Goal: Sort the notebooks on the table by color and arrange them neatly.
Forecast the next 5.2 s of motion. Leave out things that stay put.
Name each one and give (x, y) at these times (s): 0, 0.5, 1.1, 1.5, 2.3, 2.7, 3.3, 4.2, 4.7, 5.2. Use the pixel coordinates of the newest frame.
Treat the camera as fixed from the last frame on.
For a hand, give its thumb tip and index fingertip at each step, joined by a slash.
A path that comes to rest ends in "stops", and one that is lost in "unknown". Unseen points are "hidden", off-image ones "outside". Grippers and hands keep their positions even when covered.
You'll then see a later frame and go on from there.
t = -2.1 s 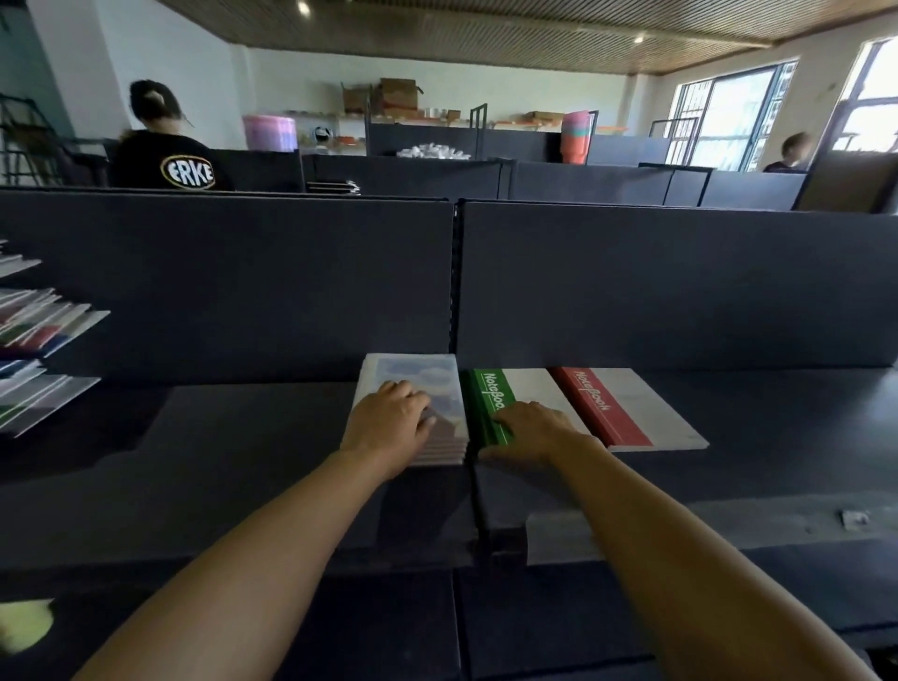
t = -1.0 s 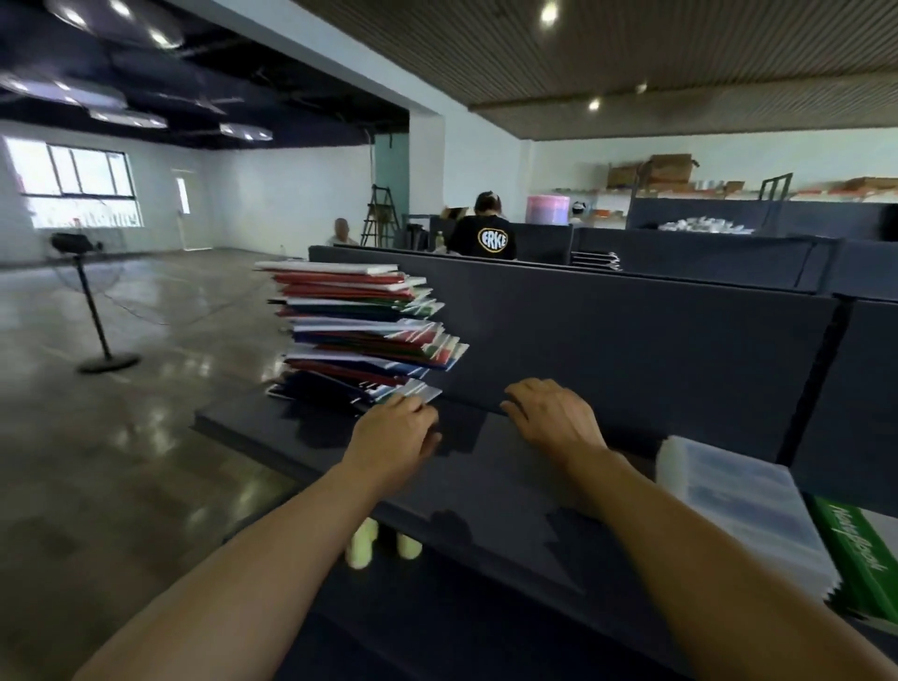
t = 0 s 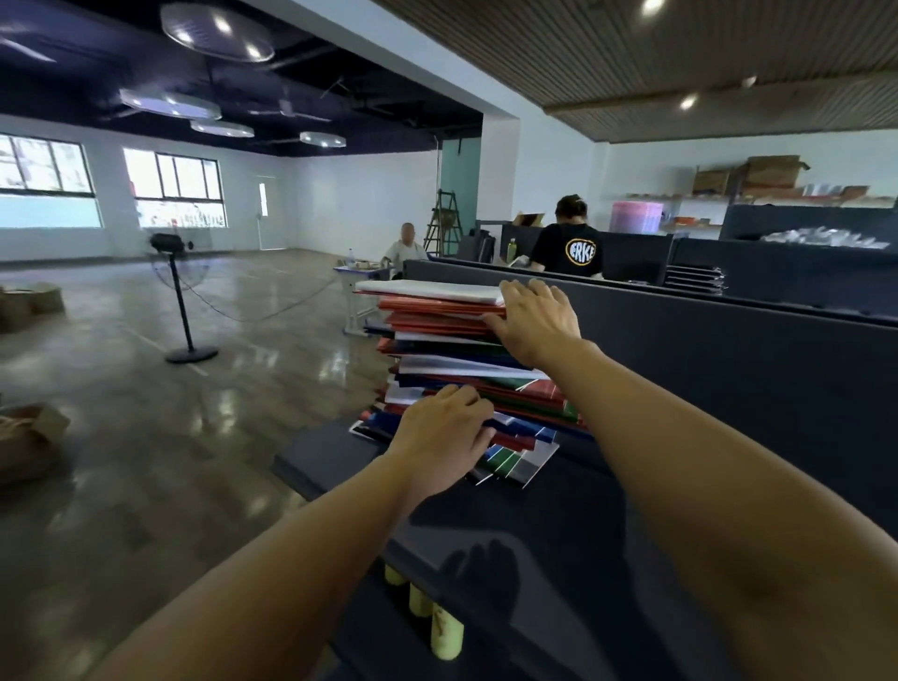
pale blue-and-white notebook: (435, 291) (435, 290) (463, 288) (502, 263) (695, 469) (673, 475) (688, 483) (713, 609) (699, 604) (695, 592)
pair of red-and-white notebooks: (441, 305) (441, 305) (454, 301) (474, 276) (615, 436) (597, 436) (597, 443) (600, 605) outside outside
left hand: (498, 415)/(495, 404) (486, 412)/(486, 400) (506, 439)/(509, 424) (500, 446)/(508, 423) (438, 375)/(464, 307) (433, 366)/(450, 303) (446, 381)/(450, 308) (601, 553)/(618, 529) (663, 565)/(625, 538) (669, 599)/(654, 570)
right hand: (483, 311)/(504, 280) (473, 316)/(481, 269) (503, 305)/(510, 294) (557, 313)/(534, 266) (710, 587)/(692, 491) (667, 593)/(655, 500) (681, 595)/(670, 503) (617, 604)/(674, 603) outside (788, 679)/(835, 651)

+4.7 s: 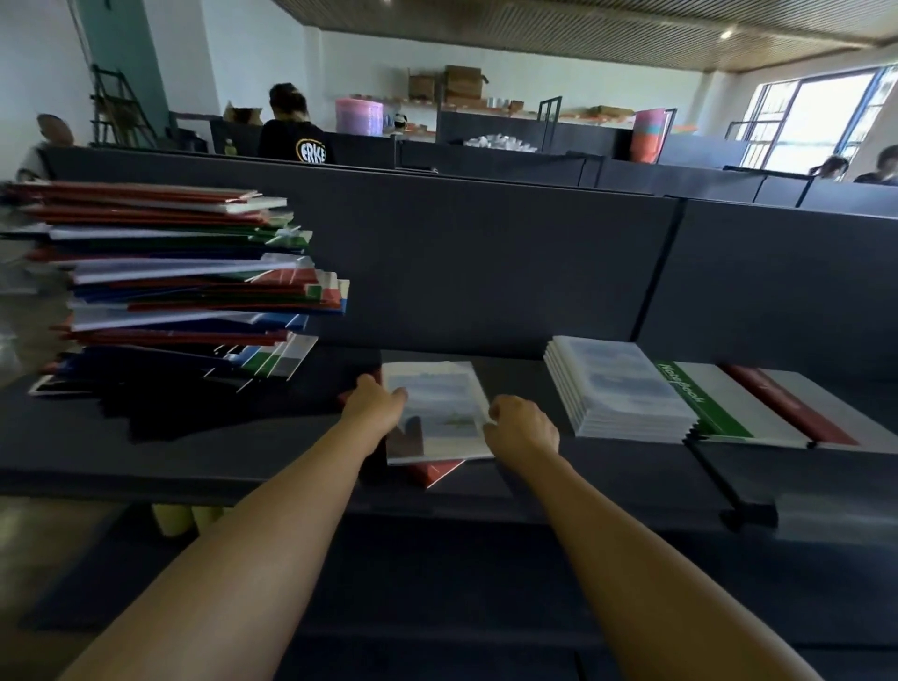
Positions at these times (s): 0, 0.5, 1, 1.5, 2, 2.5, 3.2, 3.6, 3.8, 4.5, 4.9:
pale blue-and-white notebook: (435, 410) (433, 405) (444, 379) (446, 381) (481, 382) (458, 392) stops
pair of red-and-white notebooks: (432, 470) (432, 470) (432, 470) (439, 419) (414, 284) (553, 334) outside outside outside (856, 407) (862, 408)
left hand: (402, 388)/(376, 383) (410, 409)/(400, 397) (401, 359)/(394, 382) (427, 384)/(392, 392) (390, 320)/(367, 274) (512, 328)/(511, 314) (864, 390)/(877, 366) (869, 417)/(844, 382) (859, 389)/(798, 334) (856, 450)/(828, 404) (725, 386)/(688, 373)
right hand: (495, 426)/(493, 418) (476, 420)/(499, 395) (494, 413)/(460, 378) (477, 397)/(464, 391) (479, 406)/(472, 386) (586, 352)/(585, 349) outside outside outside outside/(891, 405) (791, 405)/(765, 385)

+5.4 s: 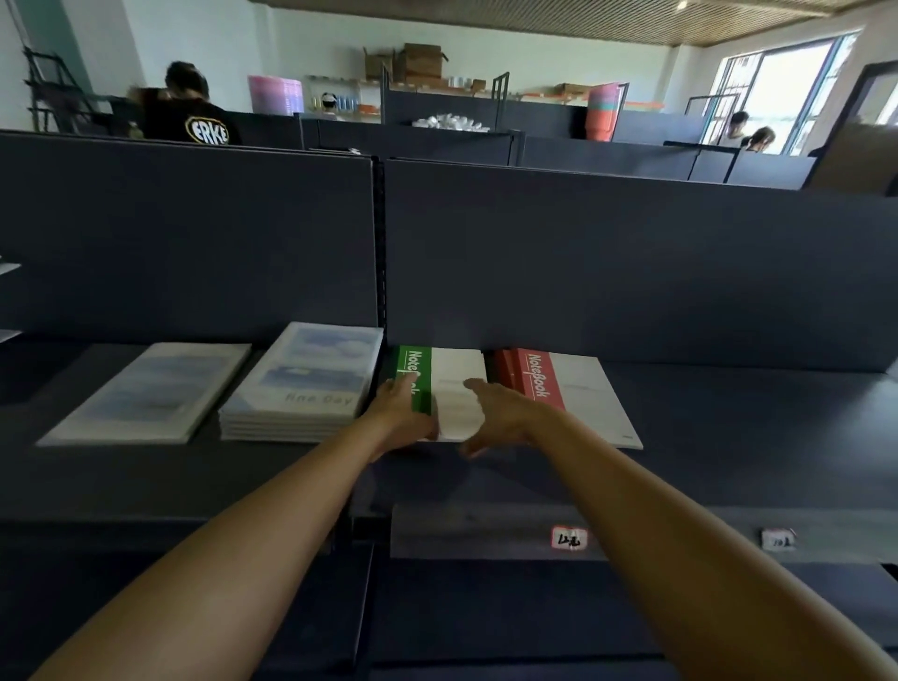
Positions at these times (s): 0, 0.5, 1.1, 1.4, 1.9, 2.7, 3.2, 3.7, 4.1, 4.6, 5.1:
pale blue-and-white notebook: (154, 392) (154, 392) (154, 392) (154, 392) (154, 392) (197, 385) (196, 376) (202, 390) stops
pair of red-and-white notebooks: (568, 396) (562, 395) (553, 393) (549, 393) (558, 386) stops
left hand: (442, 431)/(425, 381) (532, 431)/(528, 373) (550, 438)/(549, 407) (570, 431)/(554, 380) (292, 367)/(290, 344) (121, 434)/(142, 416) (120, 421)/(123, 404) outside outside outside outside
right hand: (456, 447)/(466, 379) (589, 377)/(618, 370) (579, 418)/(605, 383) (568, 394)/(597, 361) (378, 341)/(381, 318) (133, 433)/(165, 417) (122, 403)/(169, 392) outside outside outside outside

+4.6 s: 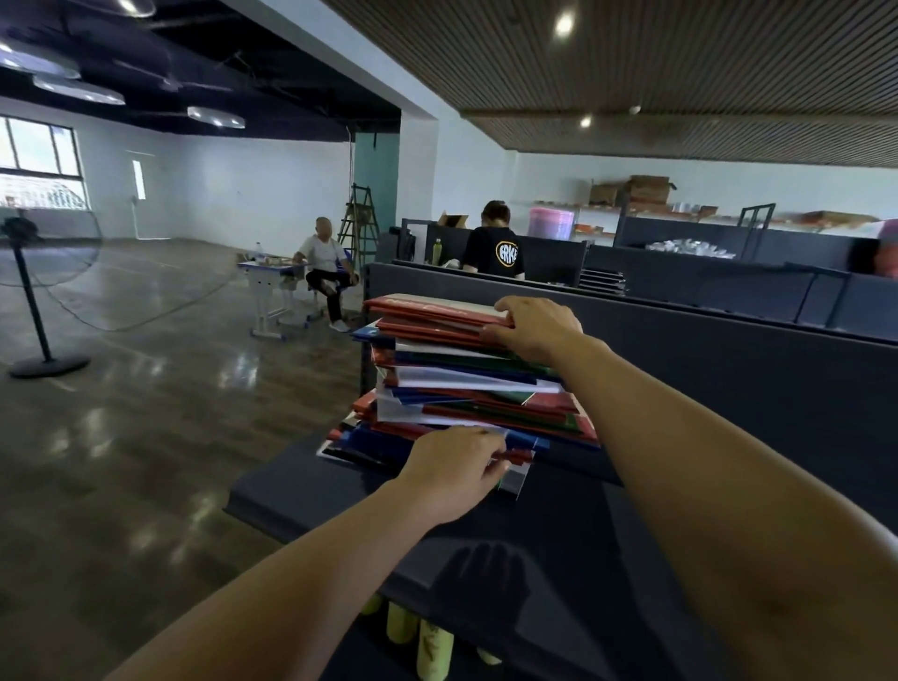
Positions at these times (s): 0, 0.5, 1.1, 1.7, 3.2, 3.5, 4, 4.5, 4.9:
red-and-white notebook: (442, 307) (444, 308) (461, 306) (663, 366) outside outside outside outside outside
left hand: (508, 452)/(503, 448) (500, 457)/(498, 446) (521, 461)/(519, 452) (636, 520)/(629, 507) outside outside outside outside outside
right hand: (481, 324)/(495, 304) (485, 327)/(496, 315) (543, 317)/(517, 303) (768, 429)/(733, 369) outside outside outside outside outside

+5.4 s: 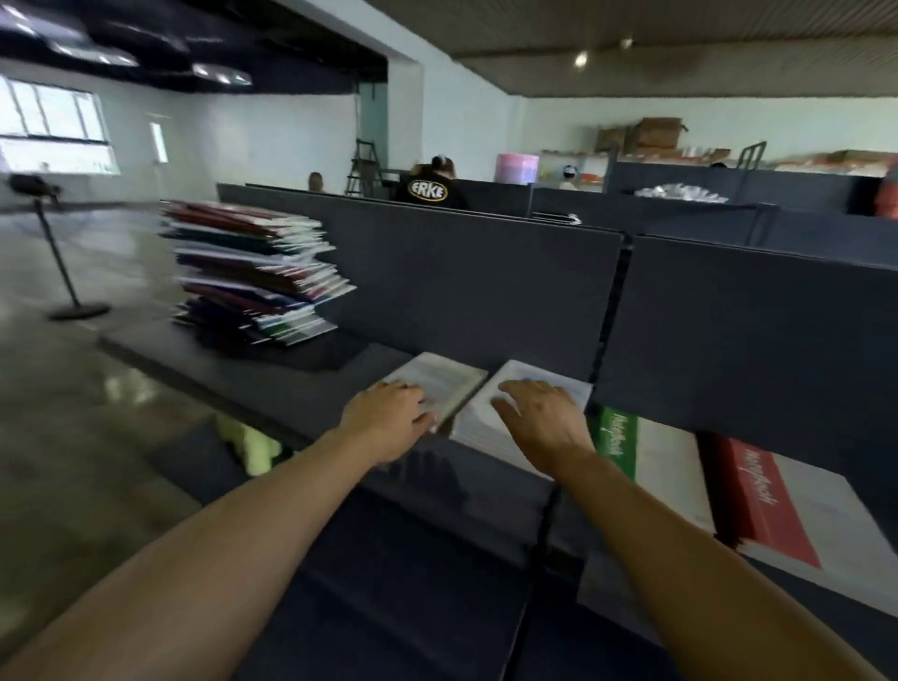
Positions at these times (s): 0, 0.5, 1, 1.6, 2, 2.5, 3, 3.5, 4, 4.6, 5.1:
red-and-white notebook: (239, 213) (239, 213) (239, 213) (239, 213) (234, 207) (236, 196) (244, 201) (262, 190) (362, 244) (589, 413) (578, 401)
white notebook with sunset picture: (268, 223) (268, 223) (268, 223) (256, 216) (249, 212) (239, 206) (245, 211) (261, 199) (357, 257) (587, 434) (596, 436)
left hand: (443, 408)/(428, 399) (230, 382)/(220, 377) (243, 312)/(242, 308) (255, 292)/(252, 299) (256, 292)/(259, 295) (256, 291)/(263, 290) (255, 295)/(262, 295) (276, 302)/(277, 303) (343, 344)/(348, 343) (555, 443)/(569, 474) (575, 411)/(598, 411)
right hand: (500, 398)/(506, 386) (295, 336)/(313, 348) (287, 237)/(304, 235) (249, 212)/(271, 202) (253, 219)/(277, 218) (260, 202)/(279, 203) (286, 208)/(276, 197) (305, 235)/(284, 196) (384, 285)/(375, 252) (591, 518)/(602, 438) (584, 431)/(603, 422)

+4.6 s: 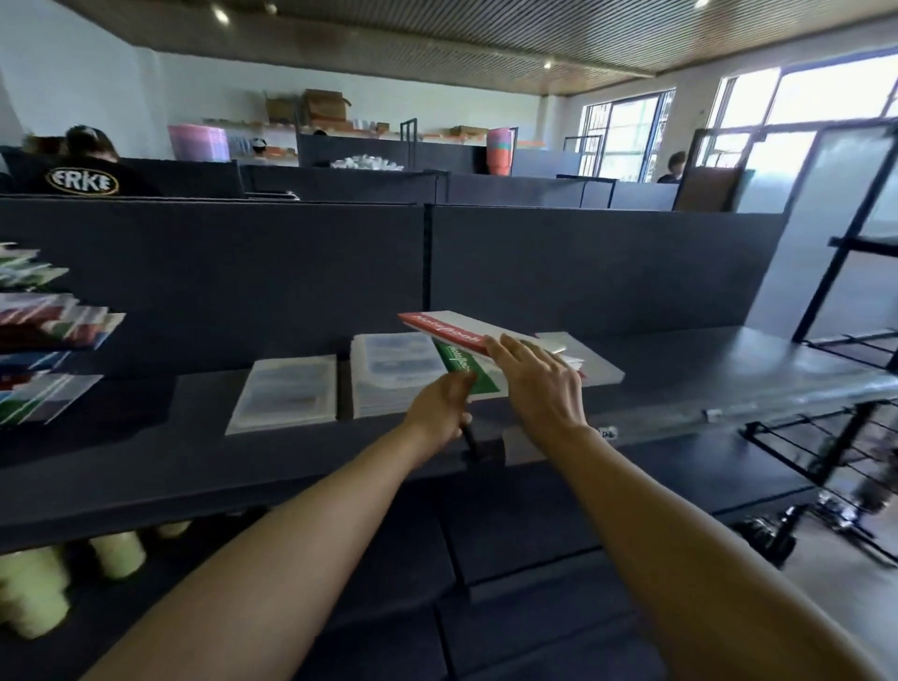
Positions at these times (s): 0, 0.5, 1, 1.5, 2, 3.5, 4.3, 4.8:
red-and-white notebook: (480, 337) (451, 339) (526, 337) (571, 352) (559, 355) (570, 354) stops
white notebook with sunset picture: (484, 351) (477, 353) (505, 361) (496, 347) (501, 338) (635, 356) (647, 350) (638, 347)
left hand: (474, 365)/(483, 383) (450, 346)/(460, 341) (488, 323)/(494, 336) (458, 333)/(464, 341) (477, 327)/(468, 334) (619, 358)/(587, 344) (589, 389)/(555, 346) (651, 376)/(638, 361)
right hand: (505, 403)/(495, 349) (477, 352)/(476, 344) (573, 338)/(571, 347) (612, 357)/(610, 362) (588, 335)/(593, 346) (665, 357)/(670, 354) (600, 391)/(578, 348) (642, 351)/(641, 343)

